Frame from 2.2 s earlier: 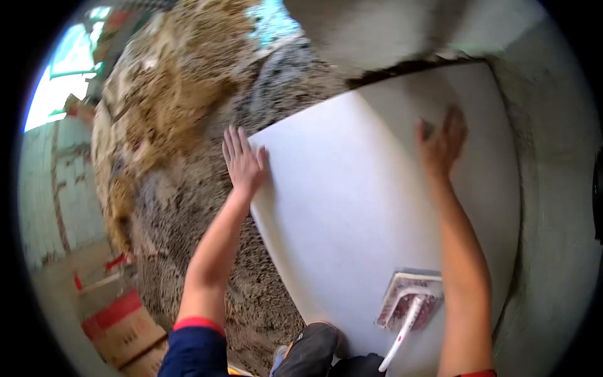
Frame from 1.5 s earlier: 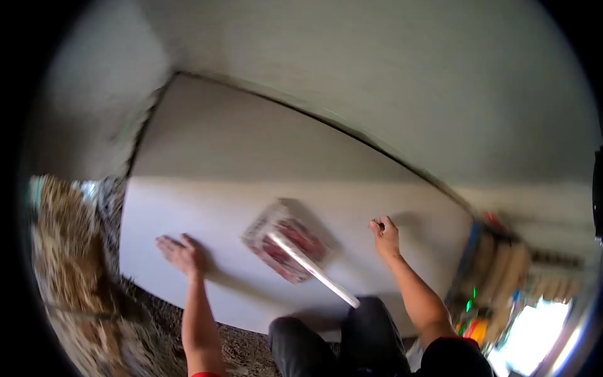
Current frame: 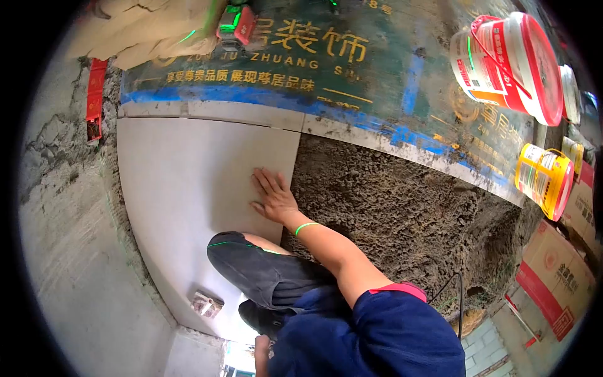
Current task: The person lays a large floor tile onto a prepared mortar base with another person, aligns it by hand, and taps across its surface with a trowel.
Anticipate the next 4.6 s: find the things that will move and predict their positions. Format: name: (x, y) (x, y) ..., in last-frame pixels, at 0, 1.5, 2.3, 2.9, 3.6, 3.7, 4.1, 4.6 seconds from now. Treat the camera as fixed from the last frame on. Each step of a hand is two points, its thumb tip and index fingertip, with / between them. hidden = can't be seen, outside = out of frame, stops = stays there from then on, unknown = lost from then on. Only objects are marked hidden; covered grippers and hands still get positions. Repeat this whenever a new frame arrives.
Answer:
red tile-tapping trowel with white handle: (206, 304) (206, 304) (206, 304) (206, 303) (184, 349) (213, 315) (198, 361) (209, 357)
left hand: (270, 338)/(267, 339) (269, 340)/(266, 339) (289, 341)/(294, 343) (251, 321)/(254, 329) stops
right hand: (254, 204)/(255, 175) (247, 189)/(245, 168) (274, 188)/(263, 181) (206, 303)/(201, 292) (201, 352)/(202, 343) (211, 330)/(212, 320) (210, 364)/(212, 356) (217, 365)/(219, 357)

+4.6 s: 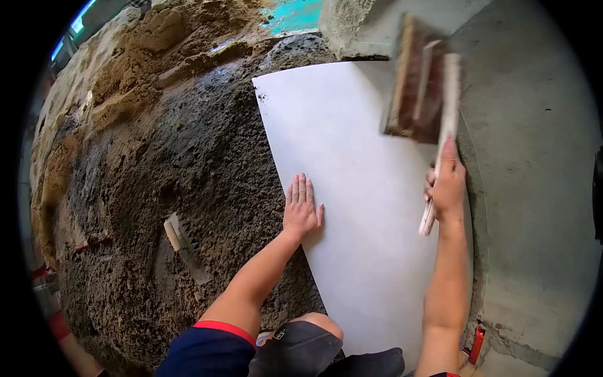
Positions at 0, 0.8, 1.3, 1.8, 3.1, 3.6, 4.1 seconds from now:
red tile-tapping trowel with white handle: (424, 87) (410, 242) (417, 294) (445, 318) (416, 369) (443, 353) (468, 336)
right hand: (443, 146)/(428, 172) (423, 261)/(414, 275) (411, 311)/(393, 322) (438, 328)/(417, 333) (406, 373)/outside (437, 361)/(420, 361) (464, 343)/(449, 345)

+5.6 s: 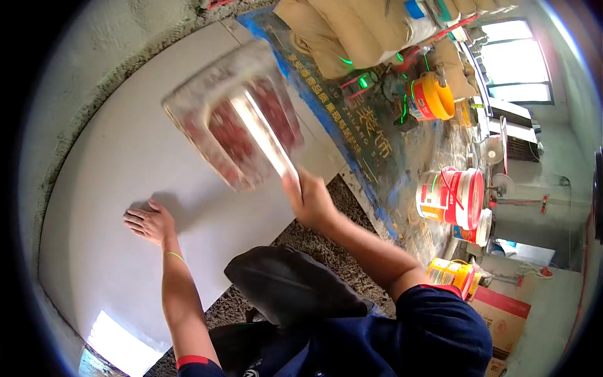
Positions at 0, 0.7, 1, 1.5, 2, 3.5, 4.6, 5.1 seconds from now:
red tile-tapping trowel with white handle: (240, 118) (266, 179) (282, 190) (250, 154) (221, 159) (141, 117) (193, 146) (243, 144)
left hand: (150, 201)/(127, 211) (150, 200)/(128, 209) (172, 202)/(147, 208) (200, 215)/(175, 217) (169, 232)/(147, 246) (160, 224)/(140, 238) unknown
right hand: (281, 171)/(284, 181) (283, 194)/(294, 215) (299, 212)/(301, 220) (261, 169)/(268, 185) (239, 174)/(249, 188) (147, 123)/(161, 138) (208, 165)/(222, 182) (271, 182)/(278, 196)

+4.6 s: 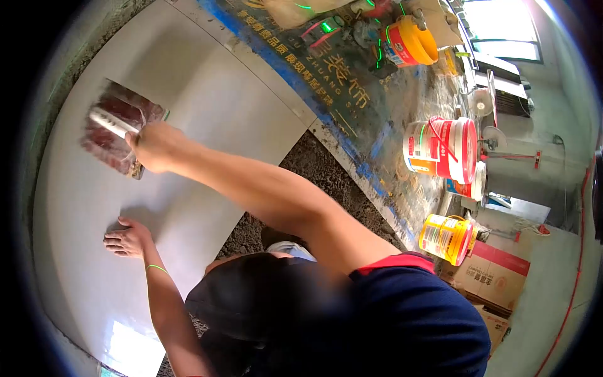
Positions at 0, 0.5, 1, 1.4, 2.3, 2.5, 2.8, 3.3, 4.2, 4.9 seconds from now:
red tile-tapping trowel with white handle: (124, 128) (167, 113) (154, 84) (159, 88) (162, 130) (190, 166) (221, 177) (173, 156) (148, 125) (148, 125)
right hand: (143, 145)/(165, 160) (209, 149)/(225, 164) (162, 91)/(170, 109) (167, 86)/(189, 108) (173, 155)/(189, 178) (213, 193)/(226, 205) (281, 221)/(288, 227) (236, 200)/(247, 202) (287, 169)/(289, 168) outside

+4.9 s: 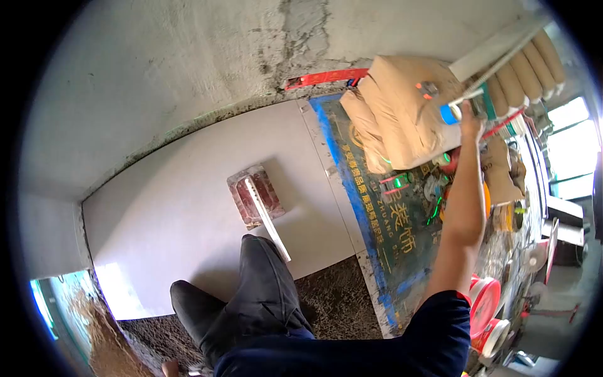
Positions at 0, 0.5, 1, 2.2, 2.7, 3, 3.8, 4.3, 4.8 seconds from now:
red tile-tapping trowel with white handle: (256, 197) (256, 197) (256, 197) (256, 197) (256, 197) (240, 193) (118, 193) (95, 210) (83, 207)
height gauge ruler with round blue base: (451, 113) (427, 113) (208, 302) (100, 258) stops
left hand: (172, 355)/(169, 358) (159, 319)/(153, 309) (221, 311)/(185, 290) (103, 261)/(96, 269) (101, 251)/(93, 262) (117, 267)/(109, 275) (139, 293)/(133, 302) stops
right hand: (462, 103)/(476, 108) (435, 117)/(438, 119) (190, 296)/(191, 287) (273, 227)/(288, 223) (271, 229)/(287, 222) (247, 219)/(257, 217) (117, 208)/(129, 216) (93, 222)/(104, 227) (84, 219)/(94, 223)

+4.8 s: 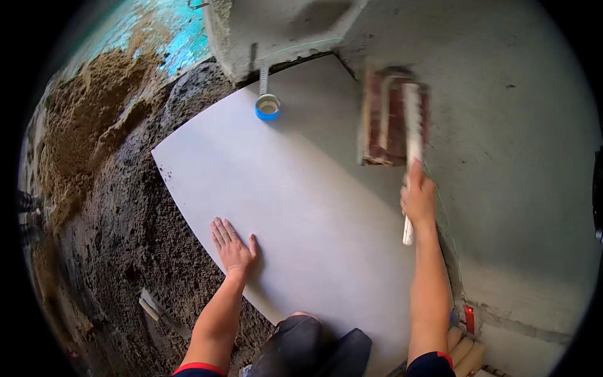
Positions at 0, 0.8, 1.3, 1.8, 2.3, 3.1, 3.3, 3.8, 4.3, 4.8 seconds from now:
red tile-tapping trowel with white handle: (395, 118) (319, 217) (255, 188) (231, 169) (291, 194) (386, 87) (335, 123) (319, 214) (302, 112) (234, 121)
left hand: (250, 236)/(221, 221) (239, 236)/(215, 219) (231, 235)/(209, 221) (230, 233)/(209, 220) (231, 230)/(208, 216) (235, 215)/(211, 201) (235, 215)/(211, 201) (236, 237)/(211, 222) stops
right hand: (410, 162)/(400, 187) (331, 245)/(334, 260) (270, 211)/(281, 219) (239, 188)/(254, 196) (311, 215)/(310, 239) (382, 129)/(372, 153) (344, 134)/(344, 154) (326, 238)/(331, 251) (291, 216)/(296, 229) (239, 186)/(254, 203)

